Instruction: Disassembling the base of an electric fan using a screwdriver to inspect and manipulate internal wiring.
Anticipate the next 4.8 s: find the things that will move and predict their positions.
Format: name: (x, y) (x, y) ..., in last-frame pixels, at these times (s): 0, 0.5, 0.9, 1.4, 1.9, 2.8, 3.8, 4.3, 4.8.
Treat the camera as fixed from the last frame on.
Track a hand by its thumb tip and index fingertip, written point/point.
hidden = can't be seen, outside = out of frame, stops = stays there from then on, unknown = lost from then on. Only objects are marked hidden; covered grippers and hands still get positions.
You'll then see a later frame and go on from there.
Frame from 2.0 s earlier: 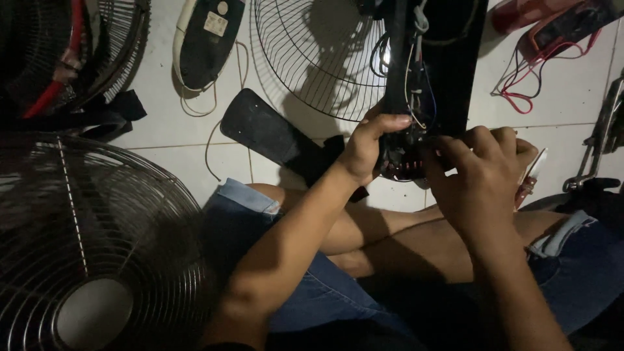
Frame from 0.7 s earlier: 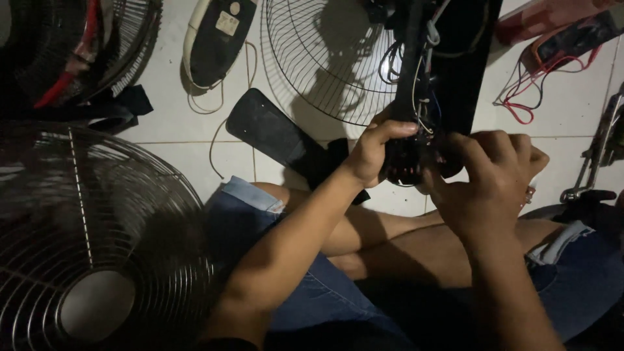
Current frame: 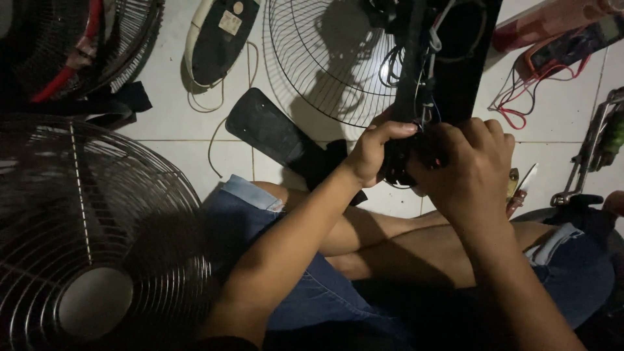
black fan base housing with exposed wiring: (441, 90) (441, 82) (441, 85) (438, 82) (438, 81) (439, 82) (438, 78) stops
left hand: (401, 127)/(418, 136) (404, 125)/(414, 126) (405, 127)/(410, 131) (402, 126)/(406, 138) (405, 124)/(409, 137) (404, 125)/(414, 143) (409, 120)/(409, 115) (409, 121)/(411, 112) (408, 125)/(413, 117)
right hand: (420, 151)/(432, 131) (426, 151)/(425, 124) (442, 156)/(454, 140) (439, 150)/(444, 138) (439, 146)/(442, 133) (414, 151)/(438, 124) (413, 139)/(433, 134) (414, 148)/(425, 129) (422, 154)/(428, 126)

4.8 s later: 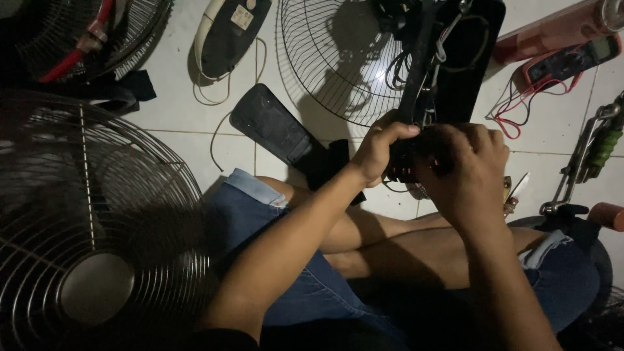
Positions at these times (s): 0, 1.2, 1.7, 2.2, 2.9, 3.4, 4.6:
left hand: (412, 131)/(415, 124) (409, 129)/(411, 124) (414, 128)/(413, 125) (411, 125)/(408, 130) (406, 128)/(411, 137) (407, 130)/(404, 128) (417, 124)/(411, 121)
right hand: (425, 159)/(433, 132) (433, 147)/(434, 149) (434, 145)/(437, 147) (434, 145)/(438, 144) (431, 155)/(438, 143) (432, 154)/(438, 144) (413, 145)/(433, 144)

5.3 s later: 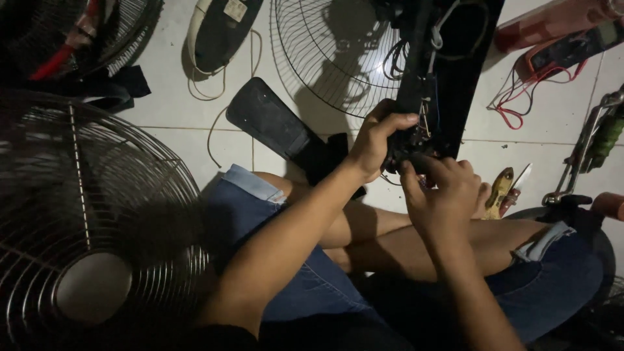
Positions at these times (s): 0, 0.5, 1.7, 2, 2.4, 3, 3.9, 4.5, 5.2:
right hand: (406, 161)/(416, 170) (417, 158)/(414, 159) (410, 171)/(409, 169) (396, 182)/(398, 170) (390, 186)/(401, 178) (401, 219)/(413, 220) (414, 140)/(433, 142) (413, 133)/(436, 136) (413, 135)/(432, 144)

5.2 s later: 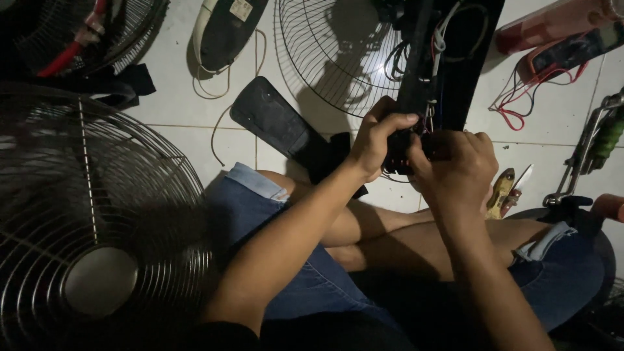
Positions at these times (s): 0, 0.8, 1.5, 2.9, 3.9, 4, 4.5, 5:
black fan base housing with exposed wiring: (444, 76) (444, 78) (441, 79) (438, 84) (438, 85) (437, 85) (435, 84) (436, 93)
left hand: (417, 115)/(405, 118) (418, 115)/(404, 119) (415, 110)/(413, 119) (433, 145)/(414, 136) (431, 145)/(416, 137) (431, 146)/(417, 138) (432, 147)/(404, 115) (431, 140)/(408, 113)
right hand: (415, 136)/(434, 145) (429, 151)/(429, 142) (420, 155)/(425, 145) (433, 163)/(424, 142) (426, 147)/(459, 123) (424, 147)/(460, 123) (428, 151)/(456, 123) (429, 156)/(457, 123)

